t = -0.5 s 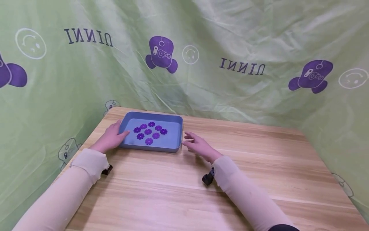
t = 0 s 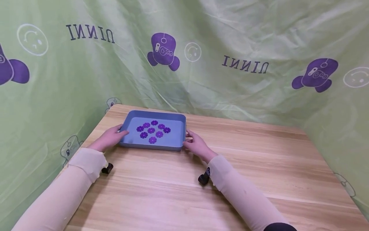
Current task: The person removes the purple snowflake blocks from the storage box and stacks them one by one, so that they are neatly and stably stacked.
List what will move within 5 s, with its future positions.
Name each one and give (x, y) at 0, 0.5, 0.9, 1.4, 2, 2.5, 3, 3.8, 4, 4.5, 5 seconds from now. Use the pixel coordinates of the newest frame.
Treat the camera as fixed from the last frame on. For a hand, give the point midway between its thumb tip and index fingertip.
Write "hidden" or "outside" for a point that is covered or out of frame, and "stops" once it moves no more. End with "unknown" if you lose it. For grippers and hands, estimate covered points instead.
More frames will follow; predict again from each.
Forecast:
blue plastic storage tray: (153, 130) (167, 135) (179, 140) (190, 144) (201, 148) (202, 147) (202, 148) (203, 151) stops
purple snowflake block: (140, 129) (154, 134) (165, 138) (174, 142) (185, 145) (186, 144) (187, 147) stops
purple snowflake block: (144, 135) (158, 140) (170, 144) (179, 149) (191, 153) (192, 152) (192, 156) stops
light purple snowflake block: (146, 125) (160, 130) (171, 134) (180, 138) (191, 141) (192, 140) (192, 144) stops
left hand: (124, 127) (137, 135) (149, 139) (158, 144) (169, 148) (171, 147) (169, 149) (172, 146) (179, 142) (186, 147) (186, 150)
right hand: (184, 137) (200, 142) (214, 148) (225, 153) (234, 154) (230, 154) (230, 156) (233, 158) (233, 159) unknown

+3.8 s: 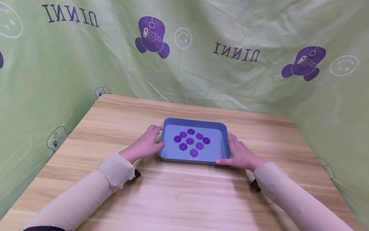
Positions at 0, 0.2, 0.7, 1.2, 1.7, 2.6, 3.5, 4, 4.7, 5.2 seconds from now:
purple snowflake block: (178, 139) (178, 139) (178, 139) (179, 138) (178, 140) (162, 133) (142, 135) (139, 135) stops
left hand: (163, 136) (170, 132) (177, 137) (177, 140) (176, 137) (158, 131) (138, 133) (136, 134) (134, 135) (146, 128)

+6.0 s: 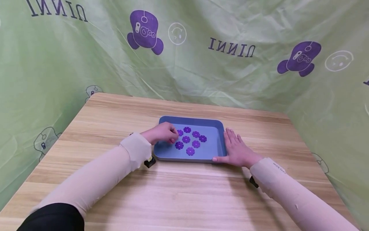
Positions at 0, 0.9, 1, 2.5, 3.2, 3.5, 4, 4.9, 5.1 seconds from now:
purple snowflake block: (179, 145) (180, 144) (179, 145) (174, 134) (166, 129) (161, 126) (148, 127) (133, 132) (133, 132)
left hand: (177, 139) (178, 147) (178, 148) (171, 133) (162, 128) (158, 126) (144, 126) (129, 130) (128, 131)

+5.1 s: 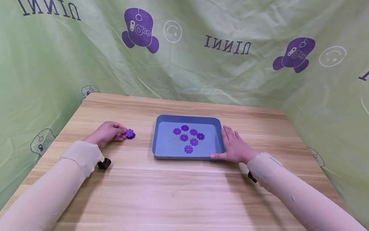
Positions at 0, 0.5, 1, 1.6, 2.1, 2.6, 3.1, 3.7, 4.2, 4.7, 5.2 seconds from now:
left hand: (125, 132) (126, 133) (126, 133) (126, 133) (126, 133) (130, 123) (152, 114) (169, 115) (177, 128) (177, 132) (176, 133)

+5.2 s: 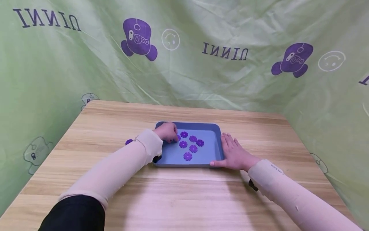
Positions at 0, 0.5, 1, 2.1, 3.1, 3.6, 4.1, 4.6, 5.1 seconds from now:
light purple snowflake block: (177, 137) (177, 137) (175, 137) (147, 126) (128, 136) (127, 139) stops
left hand: (176, 139) (175, 139) (174, 136) (144, 125) (124, 135) (125, 138) stops

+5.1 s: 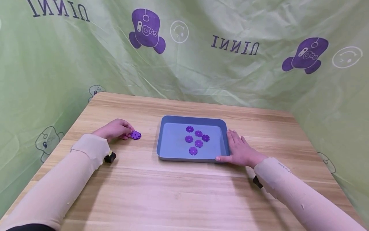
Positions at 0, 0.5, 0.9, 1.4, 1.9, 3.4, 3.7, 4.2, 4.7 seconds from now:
left hand: (132, 133) (136, 135) (137, 137) (137, 137) (137, 137) (137, 136) (138, 127) (148, 118) (167, 117)

